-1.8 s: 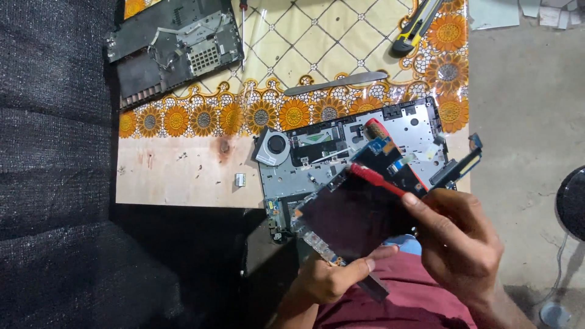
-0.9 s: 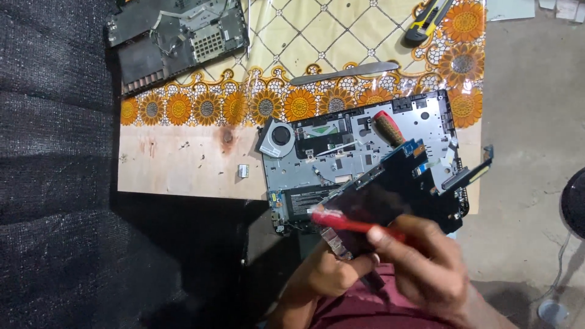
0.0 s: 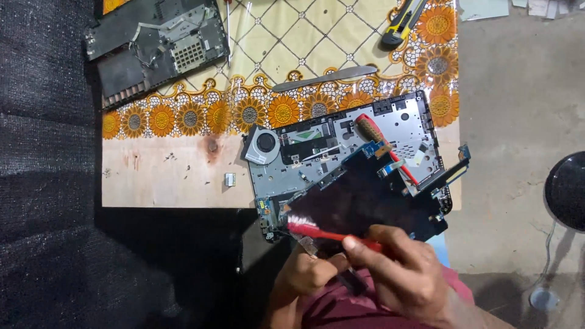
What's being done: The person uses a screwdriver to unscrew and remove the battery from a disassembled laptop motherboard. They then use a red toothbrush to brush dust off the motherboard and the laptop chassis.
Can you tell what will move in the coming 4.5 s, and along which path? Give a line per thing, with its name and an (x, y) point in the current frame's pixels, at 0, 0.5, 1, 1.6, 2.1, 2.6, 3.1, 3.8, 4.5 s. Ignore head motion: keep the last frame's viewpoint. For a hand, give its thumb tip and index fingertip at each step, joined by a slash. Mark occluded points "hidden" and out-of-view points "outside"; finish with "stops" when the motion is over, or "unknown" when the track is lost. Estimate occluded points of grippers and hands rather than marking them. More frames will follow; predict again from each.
laptop motherboard: (366, 203) (365, 203) (367, 203) (346, 187) (335, 186) (327, 180) (313, 170) (306, 174) (299, 195)
red toothbrush: (343, 239) (355, 226) (360, 216) (345, 239) (346, 251) (353, 246) (345, 259) (359, 259) (443, 181)
left hand: (348, 255)/(362, 248) (354, 251)/(357, 234) (362, 254)/(370, 225) (339, 253)/(339, 243) (332, 245)/(353, 236) (274, 230)/(329, 248) (237, 213)/(306, 175) (233, 217)/(289, 178) (214, 219)/(265, 181)
right hand: (370, 257)/(351, 240) (385, 244)/(363, 229) (387, 234)/(369, 219) (379, 255)/(356, 242) (378, 265)/(355, 252) (382, 258)/(364, 246) (376, 272)/(354, 259) (387, 269)/(367, 258) (401, 216)/(401, 189)

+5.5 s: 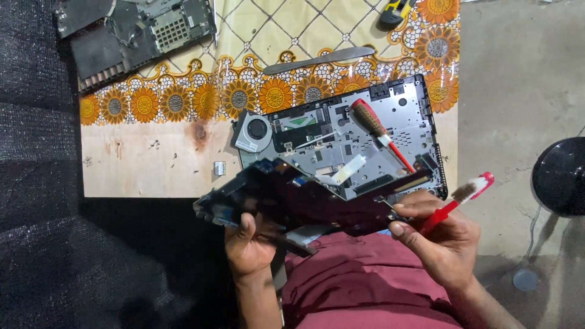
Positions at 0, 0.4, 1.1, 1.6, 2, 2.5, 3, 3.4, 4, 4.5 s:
laptop motherboard: (297, 203) (293, 211) (305, 214) (314, 208) (328, 198) (316, 195) (282, 185) (278, 182) (291, 183) (306, 179)
red toothbrush: (445, 210) (464, 257) (410, 277) (571, 197) (417, 190) (371, 199) (364, 217) (353, 248) (430, 174) (412, 174)
left hand: (247, 216)/(252, 186) (257, 232)/(244, 211) (268, 233)/(265, 220) (281, 223)/(277, 209) (301, 205)/(301, 185) (289, 212)/(280, 189) (249, 206)/(233, 195) (236, 206)/(223, 193) (268, 213)/(237, 188) (292, 219)/(270, 183)
right hand: (394, 225)/(400, 212) (411, 219)/(419, 206) (389, 219)/(386, 213) (542, 175)/(554, 163) (430, 208)/(431, 176) (403, 220)/(384, 202) (396, 234)/(376, 217) (379, 262)/(356, 242) (395, 211)/(402, 178) (372, 226)/(404, 169)

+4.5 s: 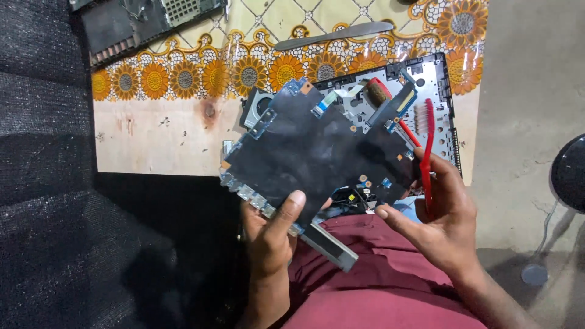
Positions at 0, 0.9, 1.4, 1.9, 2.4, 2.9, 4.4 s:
laptop motherboard: (315, 159) (337, 153) (309, 140) (302, 138) (366, 151) (337, 205) (354, 212)
red toothbrush: (427, 157) (426, 146) (453, 144) (417, 286) outside outside (415, 233)
left hand: (300, 198)/(279, 161) (338, 247)/(353, 209) (349, 246)/(345, 197) (328, 226)/(310, 164) (317, 195)/(272, 138) (263, 212)/(272, 179) (311, 220)/(316, 202)
right hand: (381, 209)/(418, 152) (388, 196)/(426, 152) (393, 186)/(453, 128) (381, 253)/(376, 231) (472, 216)/(492, 194) (485, 195)/(495, 184) (412, 199)/(405, 174)

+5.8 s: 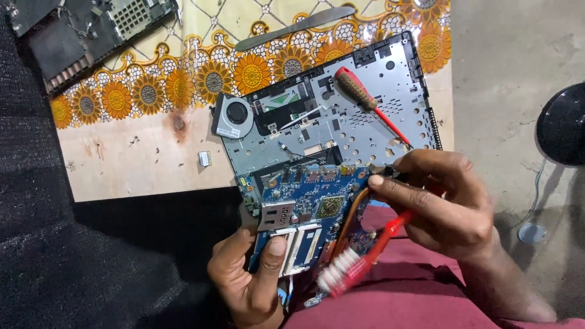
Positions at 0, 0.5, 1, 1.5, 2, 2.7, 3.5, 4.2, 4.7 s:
laptop motherboard: (315, 221) (309, 222) (230, 117) outside outside (267, 3) hidden hidden hidden
red toothbrush: (384, 238) (394, 242) (480, 112) (457, 100) (463, 97) (460, 96) (460, 104) (457, 111) (474, 120)
left hand: (281, 240)/(284, 219) (261, 228)/(273, 223) (181, 147)/(176, 132) (219, 3)/(198, 6) outside (350, 141)/(348, 140) (354, 177)/(350, 180) (328, 215)/(325, 220) (322, 213)/(313, 218)
right hand: (382, 191)/(378, 177) (385, 200)/(390, 188) (465, 127)/(476, 120) (453, 114)/(453, 111) (460, 113)/(458, 112) (454, 113)/(454, 113) (453, 114)/(453, 112) (452, 114)/(451, 116) (469, 134)/(470, 124)

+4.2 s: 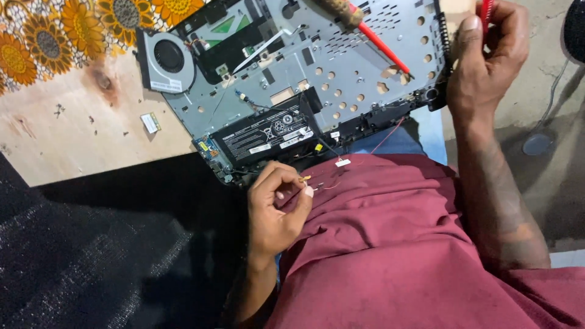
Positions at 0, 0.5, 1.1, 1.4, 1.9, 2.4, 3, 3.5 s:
red toothbrush: (486, 13) (511, 24) (383, 151) (384, 151) (382, 153) (382, 142) (387, 155) (374, 165)
left hand: (307, 185)/(303, 193) (302, 179)/(292, 186) (317, 150)/(322, 139) (309, 153)/(318, 135) (294, 149)/(309, 129) (299, 153)/(304, 127) (298, 158)/(293, 142) (290, 158)/(290, 158)
right hand: (479, 18)/(477, 21) (501, 48)/(504, 32) (414, 162)/(392, 152) (418, 160)/(394, 152) (404, 161)/(389, 153) (420, 141)/(388, 144) (404, 160)/(405, 162) (401, 163)/(381, 161)

